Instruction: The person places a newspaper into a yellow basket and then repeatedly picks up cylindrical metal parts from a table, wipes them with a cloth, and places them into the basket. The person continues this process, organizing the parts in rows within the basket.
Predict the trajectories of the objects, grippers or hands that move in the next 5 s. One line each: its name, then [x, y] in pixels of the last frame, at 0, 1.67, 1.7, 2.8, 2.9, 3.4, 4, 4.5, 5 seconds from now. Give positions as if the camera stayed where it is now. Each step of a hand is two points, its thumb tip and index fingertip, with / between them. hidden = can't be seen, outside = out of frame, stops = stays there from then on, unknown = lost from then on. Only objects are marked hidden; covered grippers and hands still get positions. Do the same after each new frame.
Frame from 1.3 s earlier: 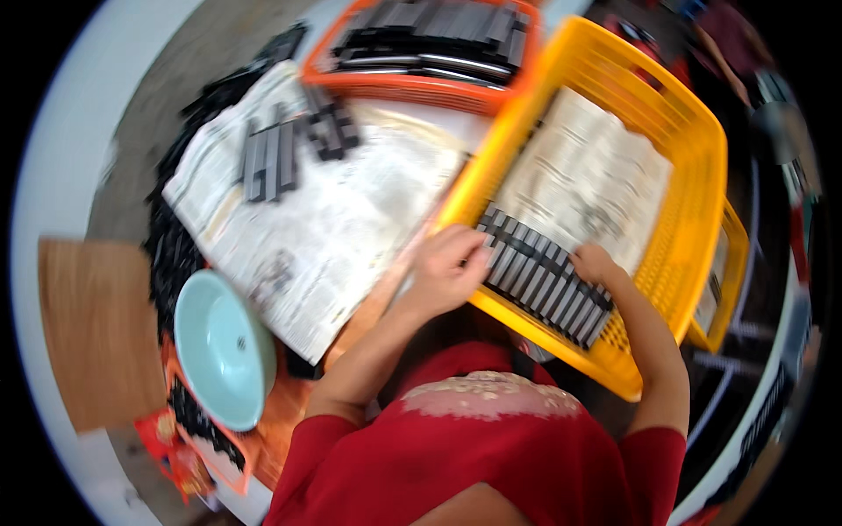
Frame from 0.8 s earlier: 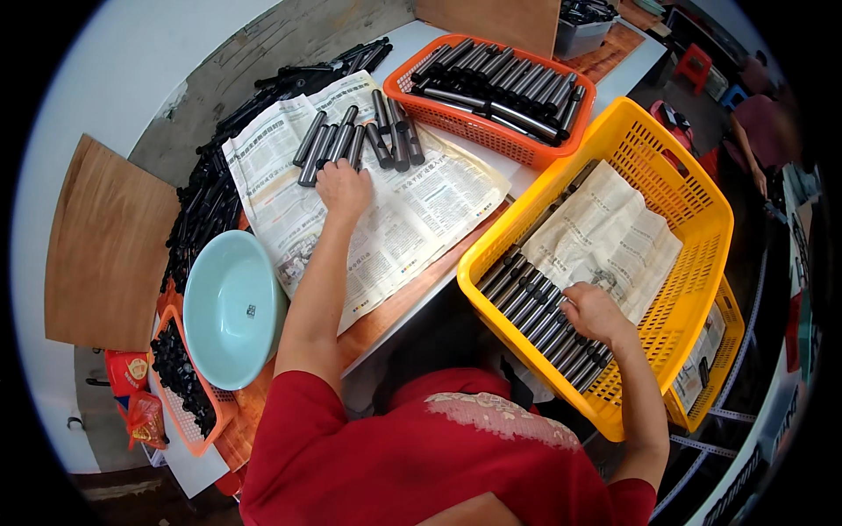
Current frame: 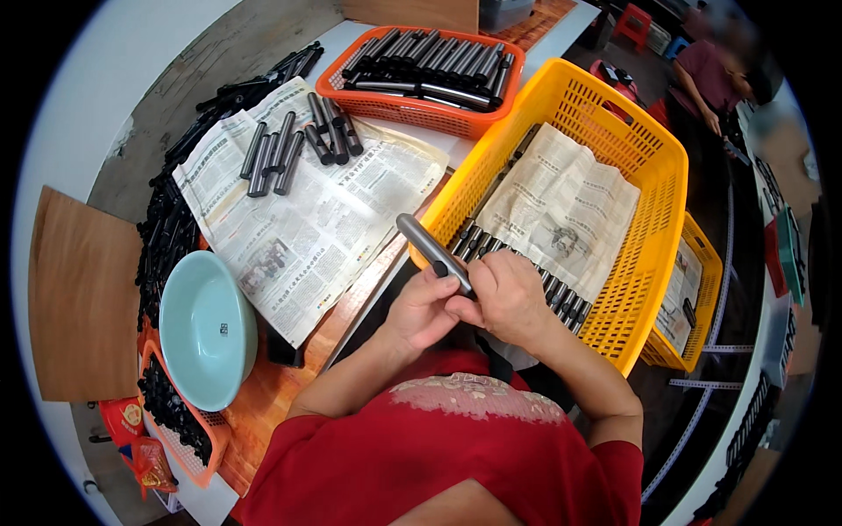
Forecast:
gray metal cylinder with black button: [433, 252] [505, 229] [511, 226] [492, 211] [489, 205] [485, 195] stops
gray metal cylinder with black button: [288, 163] [288, 163] [288, 163] [293, 160] [291, 160] [386, 172] [470, 286] [479, 291] [484, 293]
left hand: [450, 278]/[461, 264] [489, 276]/[486, 246] [480, 271]/[475, 239] [288, 185]/[273, 184] [288, 186]/[273, 189] [370, 224]/[380, 217] [441, 300]/[446, 267] [443, 302]/[455, 313] [466, 313]/[458, 307]
right hand: [454, 303]/[477, 278] [506, 221]/[503, 240] [509, 216]/[507, 234] [484, 207]/[492, 218] [485, 207]/[493, 217] [448, 204]/[448, 202] [482, 262]/[482, 295] [517, 270]/[530, 271] [532, 250]/[534, 279]

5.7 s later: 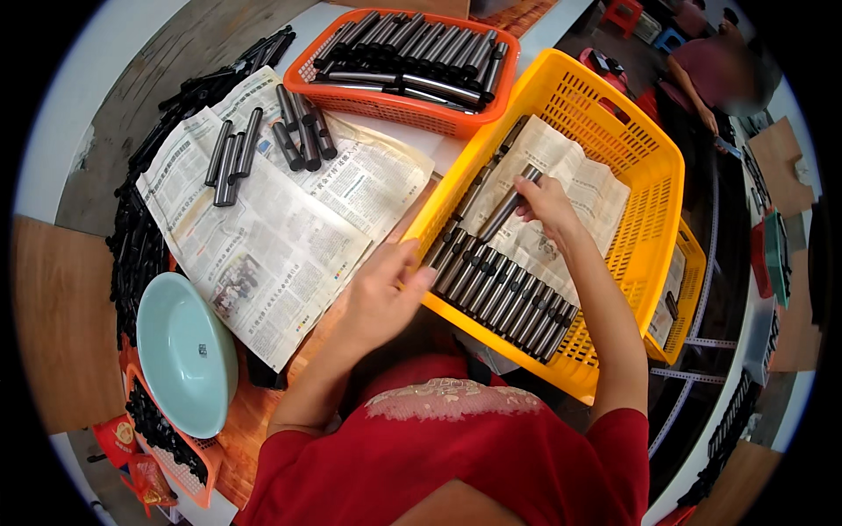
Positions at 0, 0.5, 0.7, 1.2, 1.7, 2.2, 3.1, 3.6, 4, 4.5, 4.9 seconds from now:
gray metal cylinder with black button: [509, 204] [483, 210] stops
gray metal cylinder with black button: [234, 168] [234, 168] [237, 159] [236, 188] [341, 250] [390, 297] [485, 364] [477, 316] [503, 258] [511, 207] [494, 212]
left hand: [422, 272]/[414, 241] [240, 185]/[228, 181] [242, 185]/[231, 183] [235, 199]/[233, 199] [339, 269]/[357, 234] [411, 289]/[415, 271] [446, 348]/[448, 357] [458, 329]/[452, 318] [487, 287]/[480, 273] [459, 286]/[460, 266] [460, 291]/[461, 277]
right hand: [514, 180]/[515, 193] [486, 190]/[494, 207] [479, 205]/[492, 215] [482, 219]/[494, 220] [409, 313]/[420, 284] [421, 337]/[445, 304] [533, 353]/[542, 361] [532, 271]/[526, 299] [531, 235]/[513, 244] [512, 189]/[515, 200] [496, 191]/[502, 204]

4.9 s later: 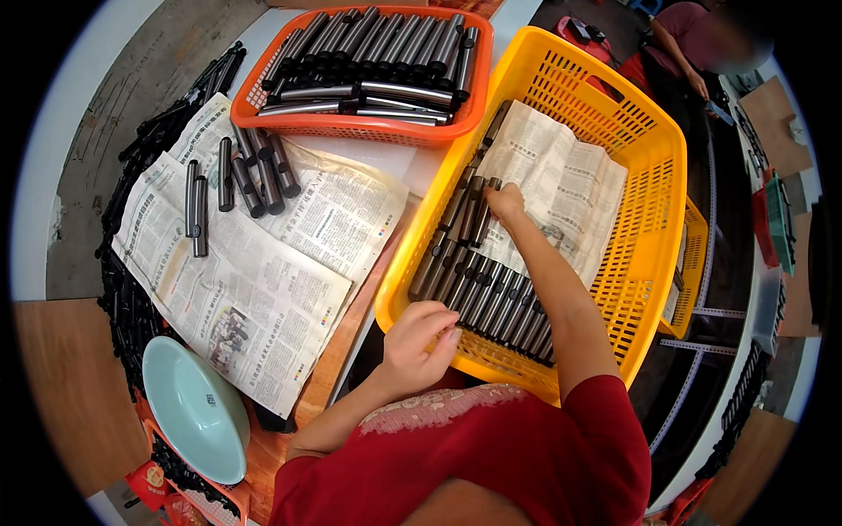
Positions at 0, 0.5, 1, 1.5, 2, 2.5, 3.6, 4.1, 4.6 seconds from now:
gray metal cylinder with black button: [200, 216] [200, 216] [200, 216] [200, 216] [200, 216] [205, 222] [445, 349] [458, 377] [485, 368]
left hand: [453, 329]/[453, 316] [456, 329]/[455, 319] [457, 332]/[457, 321] [459, 332]/[459, 320] [255, 220]/[235, 207] [212, 245]/[205, 245] [389, 338]/[411, 335] [426, 363]/[441, 374] [453, 379]/[446, 368]
right hand: [484, 188]/[492, 201] [462, 216]/[487, 184] [459, 216]/[482, 191] [484, 184]/[485, 172] [498, 184]/[501, 174] [483, 225]/[481, 216] [490, 377]/[502, 345] [509, 380]/[535, 365] [537, 343]/[539, 356]

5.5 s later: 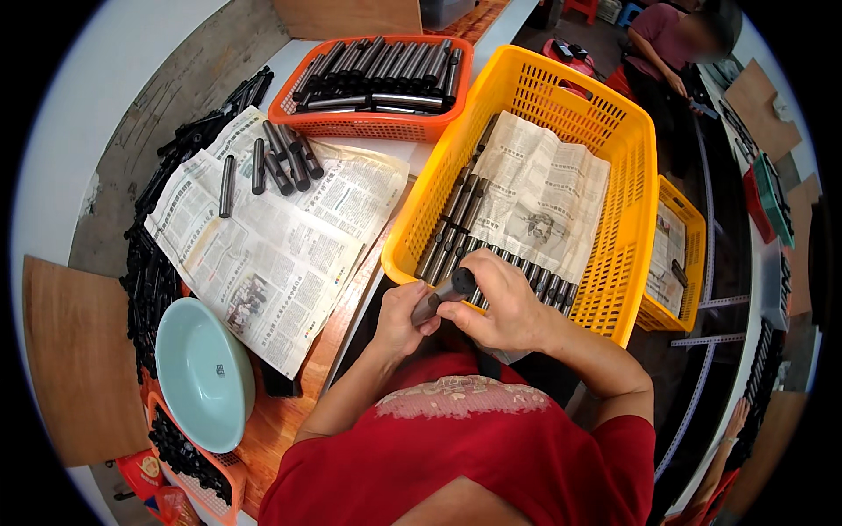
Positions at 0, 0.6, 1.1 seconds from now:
gray metal cylinder with black button: [443, 296] [450, 296] [466, 244]
left hand: [416, 280]/[433, 299] [422, 284]/[439, 304] [435, 256]/[444, 270]
right hand: [446, 312]/[461, 275] [466, 300]/[481, 275] [472, 234]/[477, 225]

